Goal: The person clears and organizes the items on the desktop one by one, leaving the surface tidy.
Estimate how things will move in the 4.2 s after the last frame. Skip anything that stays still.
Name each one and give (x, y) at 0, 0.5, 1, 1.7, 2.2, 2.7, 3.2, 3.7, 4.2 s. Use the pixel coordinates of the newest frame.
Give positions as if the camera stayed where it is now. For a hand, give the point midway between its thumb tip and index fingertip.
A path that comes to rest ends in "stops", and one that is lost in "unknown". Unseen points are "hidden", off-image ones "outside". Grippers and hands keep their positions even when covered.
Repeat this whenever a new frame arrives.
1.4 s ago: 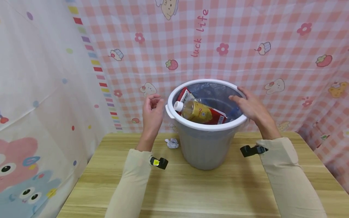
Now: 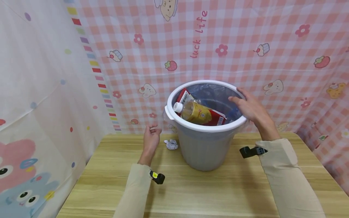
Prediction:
left hand: (159, 127) (164, 134) (169, 137) (171, 140) (173, 142) (174, 143) (175, 145) (172, 144) (170, 141)

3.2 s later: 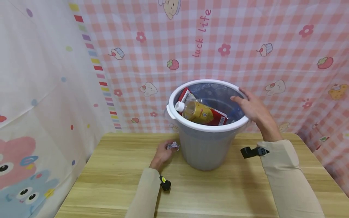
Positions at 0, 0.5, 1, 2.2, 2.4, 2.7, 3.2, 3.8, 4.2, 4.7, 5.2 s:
crumpled white paper ball: (173, 146) (171, 144) (168, 142) (157, 127) (155, 125) (154, 119) (151, 110) (153, 97) (156, 93) (166, 86) (181, 82)
left hand: (175, 144) (173, 143) (170, 140) (160, 124) (159, 122) (157, 117) (154, 108) (156, 96) (159, 91) (169, 86) (184, 83)

